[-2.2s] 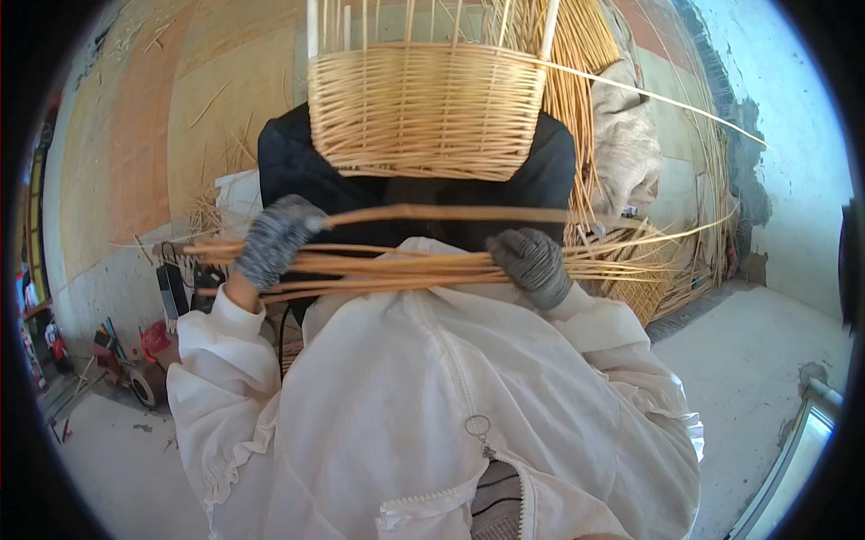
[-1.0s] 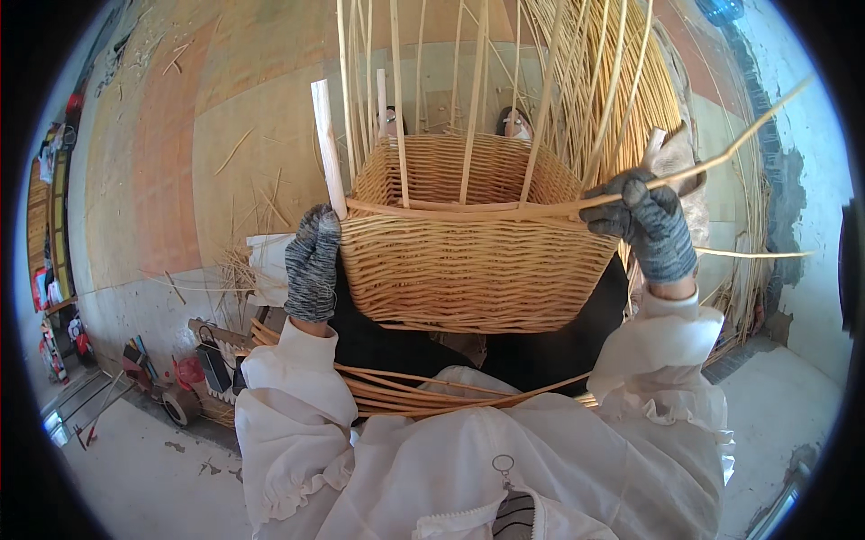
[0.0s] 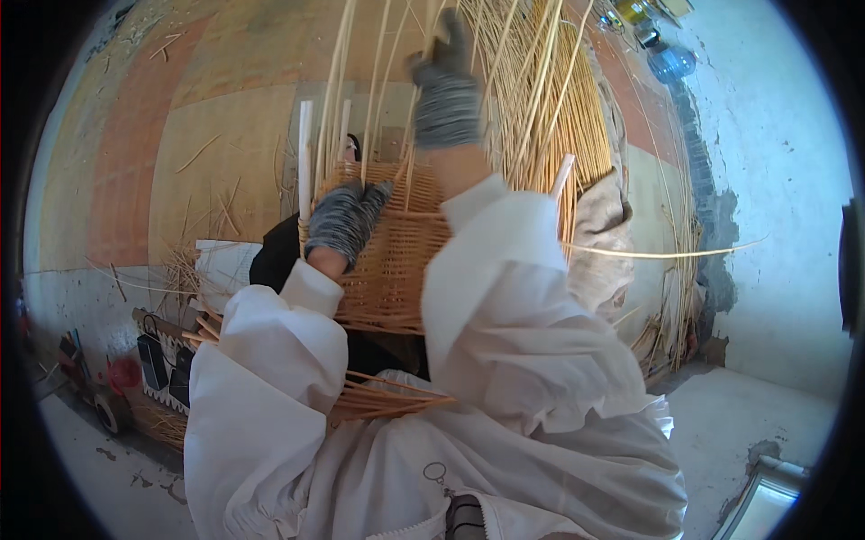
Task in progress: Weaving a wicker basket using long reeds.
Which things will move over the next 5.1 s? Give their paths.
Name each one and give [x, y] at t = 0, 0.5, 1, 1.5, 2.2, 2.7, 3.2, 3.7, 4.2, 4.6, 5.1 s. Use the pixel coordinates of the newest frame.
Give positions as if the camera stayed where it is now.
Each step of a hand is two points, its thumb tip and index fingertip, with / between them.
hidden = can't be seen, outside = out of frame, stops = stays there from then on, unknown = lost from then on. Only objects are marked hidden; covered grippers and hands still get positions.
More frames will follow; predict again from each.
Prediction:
wicker basket: [399, 250] [430, 256] [418, 252] [421, 254] [416, 256] [447, 264] [430, 260] [430, 260] [403, 246] [397, 250] [365, 246]
small bundle of reeds: [385, 398] [385, 398] [385, 398] [385, 398] [385, 398] [385, 398] [396, 389] [416, 396] stops
long weaving reed: [430, 115] [568, 224] [616, 192] [633, 244] [642, 228] [657, 273] [634, 268] [634, 268] hidden hidden hidden
long weaving reed: hidden hidden hidden hidden hidden hidden hidden [528, 398] [510, 190] [343, 367] [300, 256]
left hand: [386, 186]/[360, 201] [402, 199]/[375, 197] [401, 211]/[365, 182] [488, 220]/[467, 209] [488, 209]/[457, 208] [545, 250]/[513, 184] [343, 382]/[343, 375] [323, 328]/[337, 309] [351, 186]/[364, 171] [356, 189]/[368, 179] [286, 130]/[345, 171]
right hand: [414, 64]/[447, 26] [561, 200]/[551, 200] [517, 188]/[504, 186] [587, 230]/[599, 236] [610, 219]/[624, 207] [607, 256]/[621, 235] [458, 413]/[454, 397] [546, 399]/[523, 380] [322, 213]/[313, 203] [309, 268]/[303, 246] [315, 324]/[310, 300]

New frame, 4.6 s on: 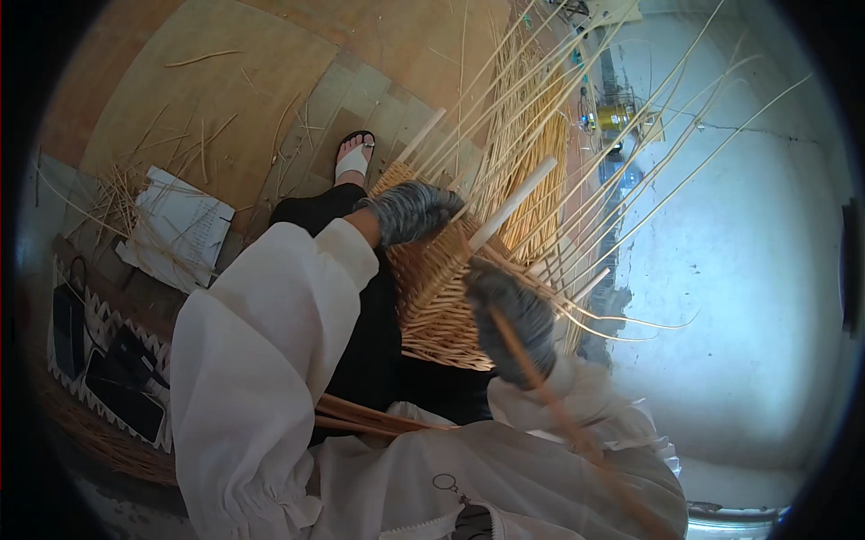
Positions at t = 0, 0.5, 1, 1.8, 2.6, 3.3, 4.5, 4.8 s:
wicker basket: [443, 281] [496, 283] [501, 284] [493, 258] [473, 278] [501, 301] [509, 304] [531, 317]
long weaving reed: [547, 391] [502, 290] [624, 268] [554, 351] [667, 247] [696, 324] [683, 337] [670, 347]
left hand: [441, 212]/[451, 207] [488, 139]/[506, 211] [495, 255]/[479, 229] [474, 266]/[461, 234] [468, 227]/[456, 222] [502, 235]/[478, 226] [538, 261]/[510, 237] [570, 273]/[578, 228]
right hand: [479, 294]/[477, 269] [537, 355]/[527, 333] [549, 262]/[534, 252] [475, 276]/[468, 249] [555, 127]/[579, 106] [587, 261]/[578, 263] [619, 310]/[624, 291] [612, 314]/[609, 312]

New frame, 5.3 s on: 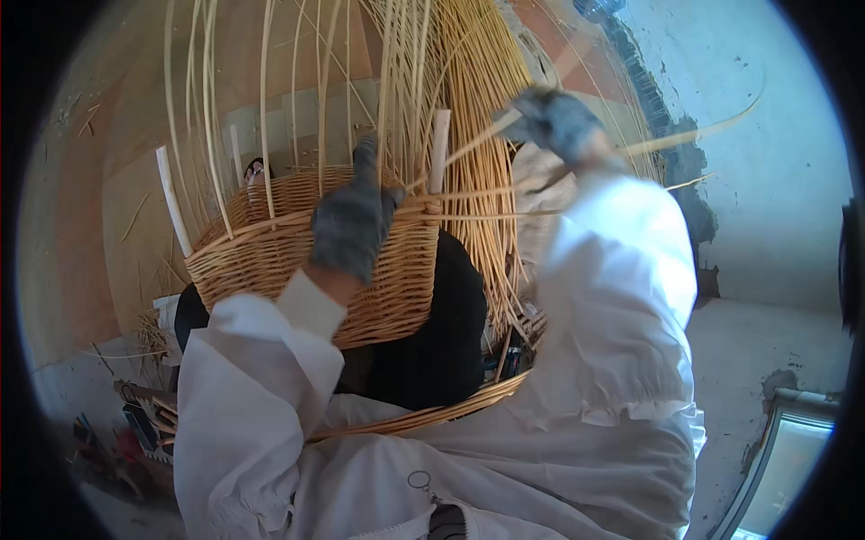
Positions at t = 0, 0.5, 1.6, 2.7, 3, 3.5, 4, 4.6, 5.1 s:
wicker basket: [311, 259] [316, 250] [329, 265] [390, 207] [356, 234] [297, 279] [305, 296] stops
small bundle of reeds: [412, 420] [412, 420] [412, 420] [412, 420] [412, 420] [412, 420] [326, 429] [318, 419] [321, 414]
long weaving reed: [500, 124] [617, 256] [617, 256] hidden hidden hidden hidden hidden hidden
long weaving reed: [527, 215] [582, 186] [242, 242] hidden hidden hidden hidden hidden hidden
left hand: [408, 202]/[375, 180] [445, 195]/[430, 182] [325, 220]/[328, 216] [153, 407]/[110, 354] [163, 311]/[166, 269] [150, 272]/[164, 259] [210, 424]/[204, 404] [216, 422]/[218, 418] [191, 409]/[189, 391]
right hand: [524, 95]/[518, 96] [537, 172]/[526, 174] [422, 204]/[430, 193] [491, 408]/[532, 358] [525, 281]/[529, 248] [426, 171]/[417, 182] [379, 388]/[373, 366] [380, 424]/[365, 412] [372, 413]/[365, 405]

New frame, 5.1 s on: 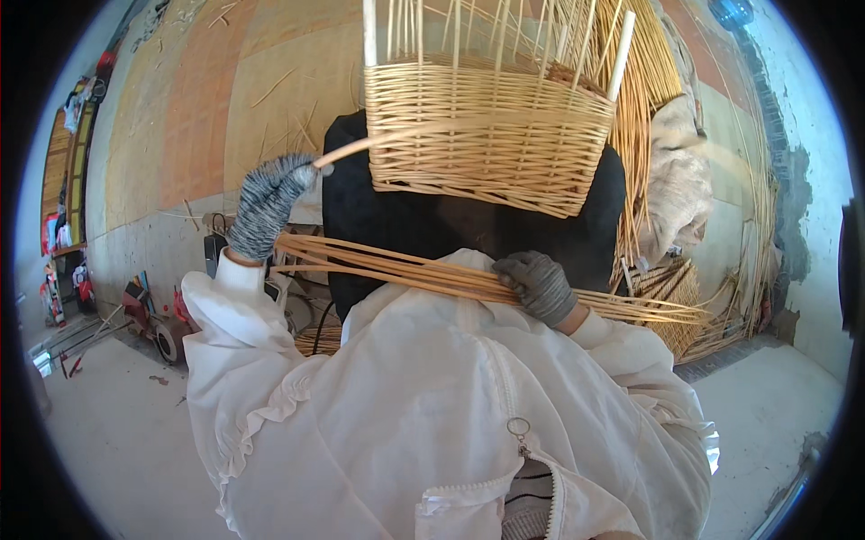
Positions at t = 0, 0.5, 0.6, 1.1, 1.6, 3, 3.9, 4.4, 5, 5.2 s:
small bundle of reeds: [439, 277] [428, 281] [428, 282] [456, 286] [456, 286] [393, 262] [390, 263] [381, 267] [511, 287] [511, 287]
long weaving reed: [500, 120] [530, 189] [539, 203] [538, 206] [551, 176] [385, 207] [388, 227] hidden hidden hidden
long weaving reed: hidden hidden hidden hidden hidden hidden hidden [377, 265] [572, 245] [670, 237]
left hand: [326, 189]/[331, 175] [329, 237]/[332, 226] [324, 238]/[329, 226] [296, 244]/[303, 231] [286, 203]/[293, 188] [312, 247]/[309, 240] [313, 247]/[292, 228] [301, 248]/[287, 233] [296, 208]/[258, 197] [401, 193]/[414, 165]
right hand: [505, 275]/[501, 266] [498, 302]/[498, 286] [498, 304]/[498, 289] [546, 213]/[542, 192] [562, 226]/[587, 179] [414, 263]/[406, 231] [414, 272]/[411, 246] [400, 291]/[390, 266] [500, 227]/[499, 219] [576, 238]/[576, 217]

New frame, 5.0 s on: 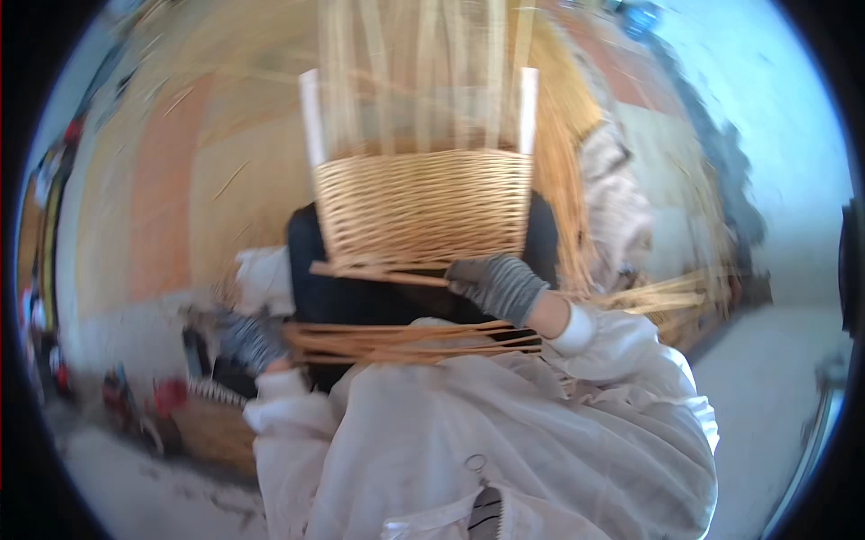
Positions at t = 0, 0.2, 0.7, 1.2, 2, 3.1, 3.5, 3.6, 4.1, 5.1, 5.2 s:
wicker basket: [424, 209] [424, 209] [430, 197] [424, 198] [425, 193] [430, 194] [426, 194] [423, 196] [425, 191] [424, 205] [423, 204]
long weaving reed: [514, 288] [598, 256] [623, 163] [604, 158] [613, 154] [582, 164] [600, 173] [597, 174] [592, 164] [685, 311] [693, 289]
left hand: [269, 296]/[234, 287] [360, 272]/[367, 246] [466, 185]/[442, 158] [459, 180]/[435, 160] [501, 161]/[490, 160] [526, 201]/[501, 159] [530, 195]/[512, 159] [525, 195]/[508, 149] [522, 185]/[508, 138] [607, 245]/[601, 227] [614, 235]/[603, 221]
right hand: [448, 286]/[446, 280] [513, 280]/[509, 263] [614, 152]/[601, 153] [586, 147]/[573, 153] [605, 138]/[605, 139] [572, 155]/[568, 164] [578, 165]/[571, 171] [570, 169]/[559, 169] [560, 182]/[557, 172] [527, 135]/[529, 135] [517, 138]/[520, 142]

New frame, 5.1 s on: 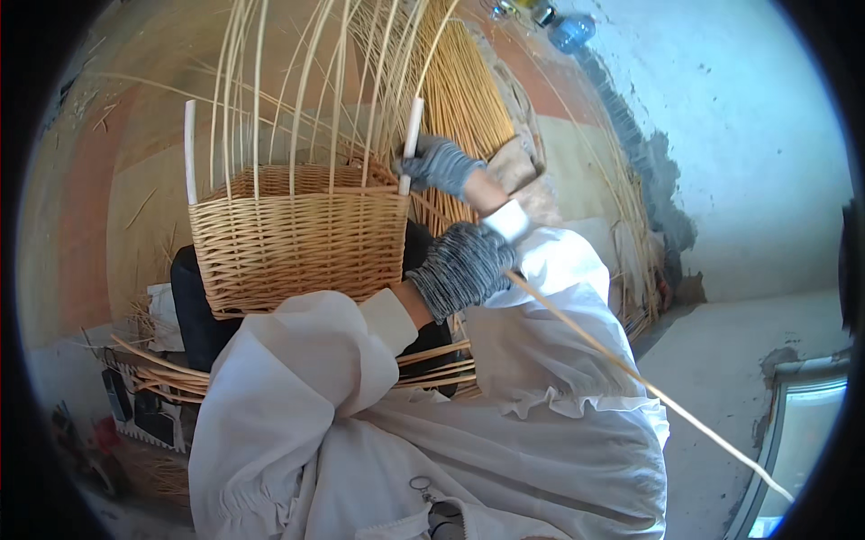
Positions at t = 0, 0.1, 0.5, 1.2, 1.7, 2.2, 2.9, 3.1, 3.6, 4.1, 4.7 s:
wicker basket: [300, 243] [303, 240] [301, 241] [314, 252] [311, 251] [316, 225] [303, 242] stops
small bundle of reeds: [426, 370] [426, 370] [426, 370] [426, 370] [426, 370] [426, 370] [394, 390] [380, 397] [340, 393] [344, 376] [344, 376]
long weaving reed: [595, 344] [604, 320] [250, 209] [465, 83] [500, 167] [442, 138] hidden hidden hidden hidden hidden
long weaving reed: hidden hidden hidden hidden hidden hidden hidden hidden [406, 353] [467, 289] [477, 184]
left hand: [495, 282]/[487, 262] [503, 269]/[491, 255] [294, 200]/[305, 211] [439, 109]/[440, 109] [432, 173]/[431, 137] [404, 229]/[399, 189] [284, 390]/[284, 382] [287, 397]/[287, 393] [254, 386]/[256, 380] [270, 334]/[275, 317] [276, 172]/[282, 143]
right hand: [401, 163]/[407, 162] [395, 166]/[402, 169] [394, 179]/[394, 173] [388, 183]/[390, 175] [380, 207]/[392, 190] [412, 153]/[413, 151] [446, 342]/[443, 326] [427, 360]/[426, 340] [394, 374]/[382, 355] [405, 300]/[395, 288] [494, 184]/[486, 188]

